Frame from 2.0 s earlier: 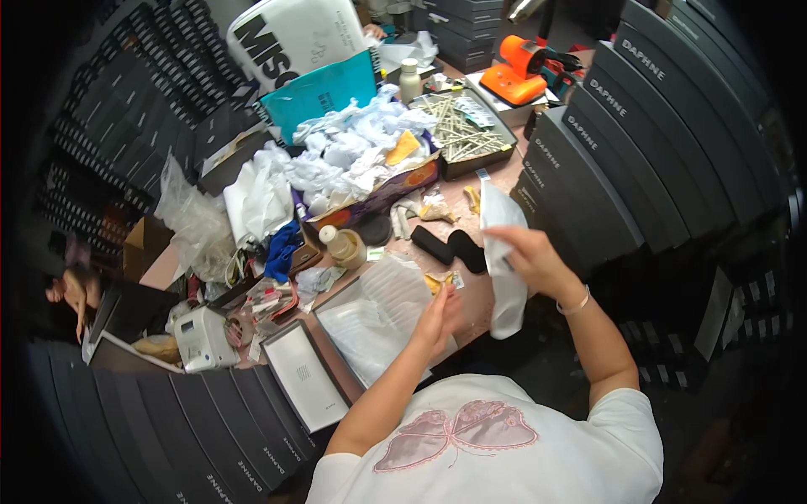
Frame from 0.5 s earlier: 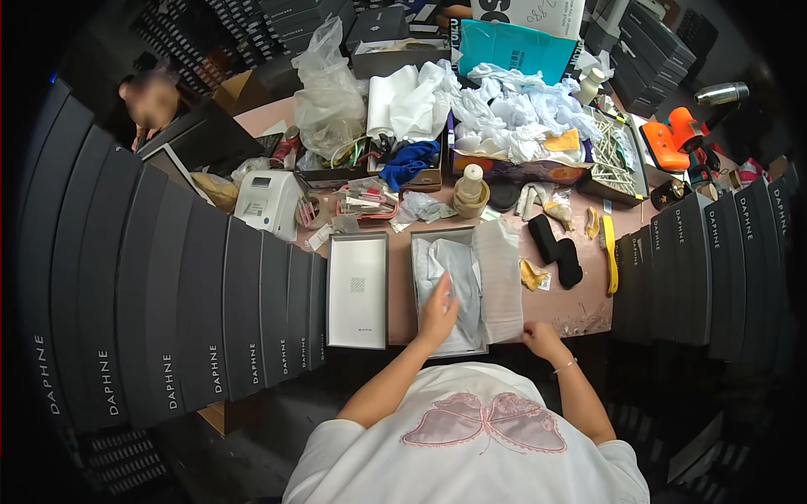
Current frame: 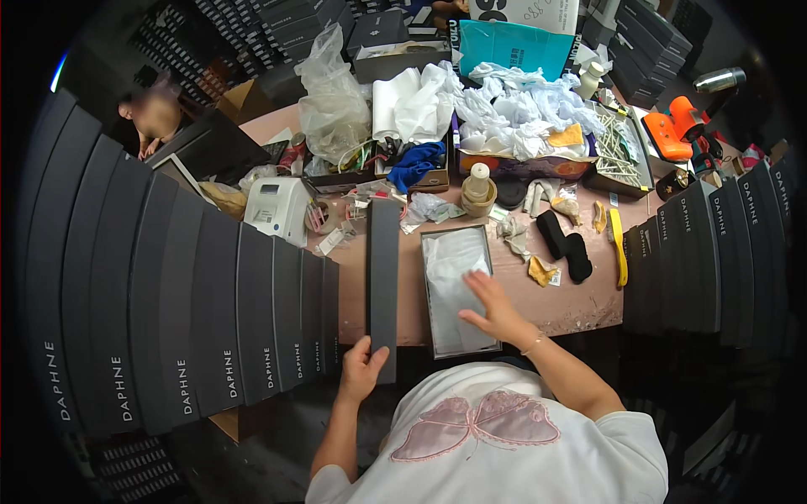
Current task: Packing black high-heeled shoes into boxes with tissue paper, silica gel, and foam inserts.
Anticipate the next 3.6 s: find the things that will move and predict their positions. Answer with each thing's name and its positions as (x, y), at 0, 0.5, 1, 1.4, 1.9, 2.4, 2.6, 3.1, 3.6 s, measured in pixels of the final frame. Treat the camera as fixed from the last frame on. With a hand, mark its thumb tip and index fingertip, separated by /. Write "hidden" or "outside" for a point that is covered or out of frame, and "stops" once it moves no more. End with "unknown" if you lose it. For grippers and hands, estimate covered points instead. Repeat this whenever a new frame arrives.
grey shoe box base: (460, 291) (451, 295) (586, 210) hidden hidden hidden hidden hidden hidden
grey shoe box lid: (383, 290) (451, 286) (568, 210) hidden hidden hidden hidden hidden hidden
left hand: (392, 341)/(391, 335) (424, 310)/(425, 308) (496, 282)/(527, 260) unknown
right hand: (463, 317)/(469, 276) (471, 289)/(480, 289) (566, 396)/(628, 334) unknown

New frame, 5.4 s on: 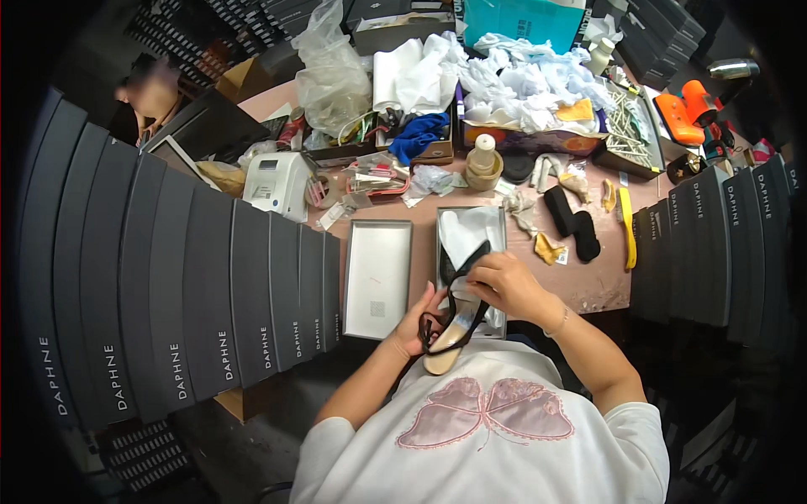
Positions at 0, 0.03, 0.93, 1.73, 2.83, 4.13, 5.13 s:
black high-heeled slingback shoe: (456, 309) (458, 306) (434, 303) (432, 309) (441, 298) (428, 296) (401, 289)
white foam toe insert: (463, 287) (461, 287) (459, 293) (465, 268) (493, 262) hidden hidden
white fabric shoe bag: (469, 234) (469, 234) (469, 234) (469, 234) (469, 234) (469, 234) (468, 257)
left hand: (426, 283)/(456, 289) (426, 283)/(455, 287) (412, 294)/(442, 293) (410, 300)/(440, 296) (411, 298)/(451, 290) (399, 286)/(457, 286) (378, 281)/(418, 276)
right hand: (473, 291)/(473, 282) (469, 303)/(469, 290) (466, 290)/(463, 280) (485, 267)/(485, 276) (502, 279)/(490, 272) (477, 224)/(482, 202) (477, 271)/(478, 233)

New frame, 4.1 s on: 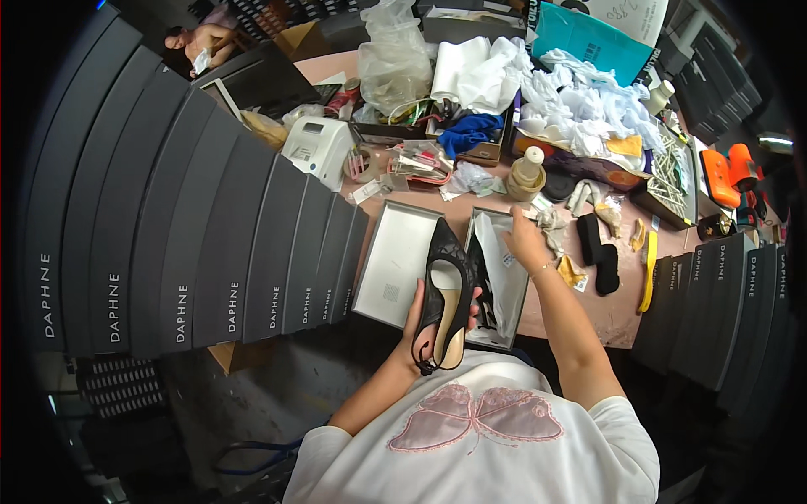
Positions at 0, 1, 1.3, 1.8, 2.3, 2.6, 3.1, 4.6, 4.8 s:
black high-heeled slingback shoe: (444, 292) (409, 280) (410, 280) (414, 258) (565, 290) (569, 274) (583, 283) (546, 276) (540, 275)
black high-heeled slingback shoe: (482, 285) (482, 285) (482, 285) (482, 285) (474, 283) (477, 282) (488, 269) (424, 260) (416, 263)
white foam toe insert: hidden hidden hidden hidden hidden hidden (485, 250) (410, 255) (408, 254)
white fabric shoe bag: (502, 267) (493, 262) (493, 263) (505, 285) stops
left hand: (418, 277)/(474, 289) (397, 267)/(438, 271) (393, 265)/(431, 270) (415, 242)/(445, 243) (476, 293)/(485, 285) (477, 297)/(486, 288) (475, 293)/(482, 290) (424, 291)/(432, 269) (410, 283)/(396, 268)
right hand: (504, 232)/(513, 211) (495, 277)/(503, 241) (476, 293)/(489, 259) (474, 306)/(474, 292) (584, 309)/(587, 301) (592, 306)/(598, 302) (602, 307)/(606, 304) (541, 273)/(550, 260) (541, 271)/(547, 251)

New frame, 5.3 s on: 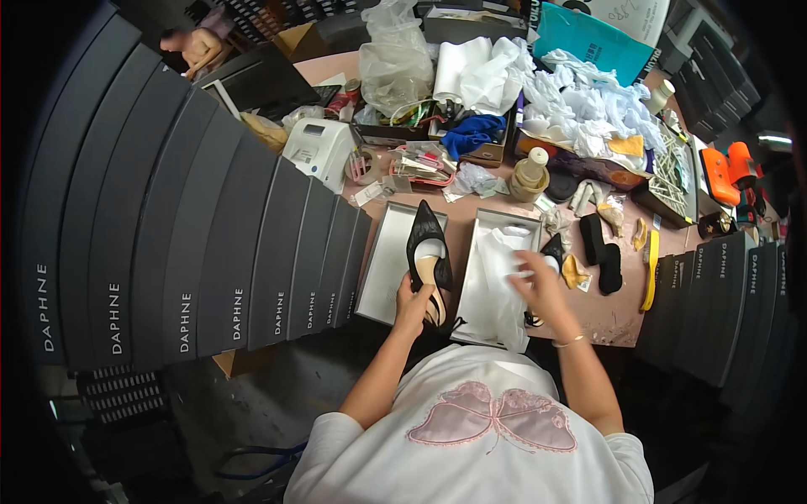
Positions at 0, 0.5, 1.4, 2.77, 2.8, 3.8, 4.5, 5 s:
black high-heeled slingback shoe: (429, 261) (458, 288) (487, 289) (469, 285) (470, 285) (459, 294) (471, 288) (479, 296)
white foam toe insert: (429, 251) (463, 273) (490, 271) (486, 288) (480, 292) hidden (474, 297) (477, 282)
left hand: (430, 285)/(427, 271) (467, 320)/(455, 294) (470, 287)/(476, 281) (457, 281)/(472, 283) (462, 284)/(473, 283) (446, 295)/(456, 299) (458, 291)/(444, 279) (472, 300)/(467, 280)
right hand: (511, 281)/(517, 255) (468, 281)/(472, 271) (499, 282)/(501, 276) (506, 294)/(502, 282) (500, 296)/(497, 282) (515, 237)/(512, 224) (480, 316)/(476, 290) (482, 290)/(486, 253)

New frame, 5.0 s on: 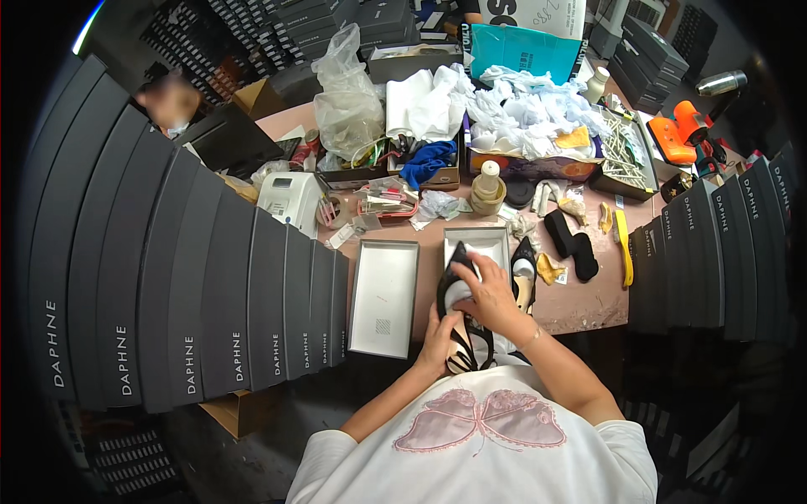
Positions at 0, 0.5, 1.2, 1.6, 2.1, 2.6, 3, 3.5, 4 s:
black high-heeled slingback shoe: (523, 276) (523, 276) (523, 276) (523, 276) (505, 272) (486, 323) (483, 313) (489, 314) (493, 311)
black high-heeled slingback shoe: (462, 306) (466, 309) (470, 313) (400, 292) (373, 276) stops
left hand: (457, 313)/(449, 296) (448, 302)/(442, 273) (461, 304)/(455, 256) (402, 282)/(395, 245) (531, 322)/(538, 299) (501, 319)/(508, 313) (496, 307)/(501, 298) (493, 308)/(491, 311) (503, 333)/(501, 328)
right hand: (464, 302)/(460, 266) (464, 302)/(468, 253) (467, 298)/(475, 259) (531, 296)/(548, 275) (531, 277)/(521, 269) (527, 302)/(524, 302) (515, 316)/(511, 319) (527, 314)/(526, 317) (537, 313)/(536, 313)

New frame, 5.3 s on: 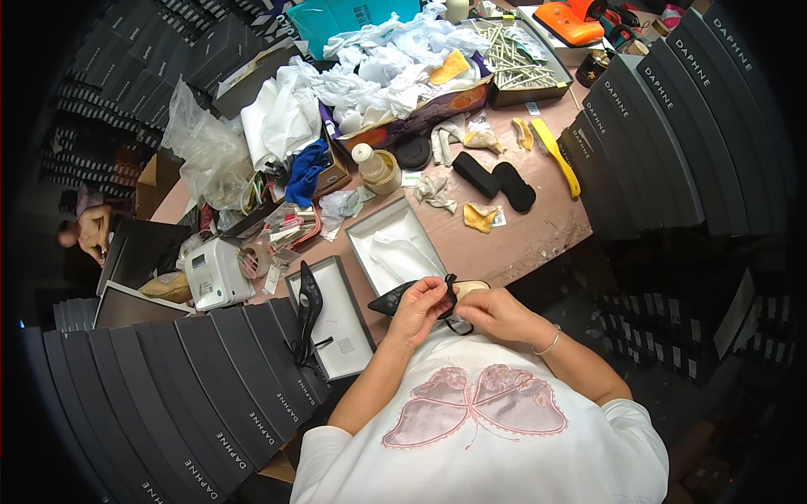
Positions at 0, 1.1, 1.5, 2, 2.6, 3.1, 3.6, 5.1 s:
left hand: (441, 286)/(442, 284) (448, 286)/(450, 285) (445, 286)/(446, 284) (439, 288)/(440, 287) (446, 287)/(448, 287) (446, 292)/(445, 293) (432, 286)/(437, 285) (444, 294)/(455, 294)
right hand: (463, 310)/(464, 306) (479, 260)/(479, 251) (460, 295)/(463, 285) (446, 301)/(456, 292) (476, 290)/(482, 286) (461, 298)/(463, 292) (492, 289)/(495, 300) (462, 312)/(462, 319)

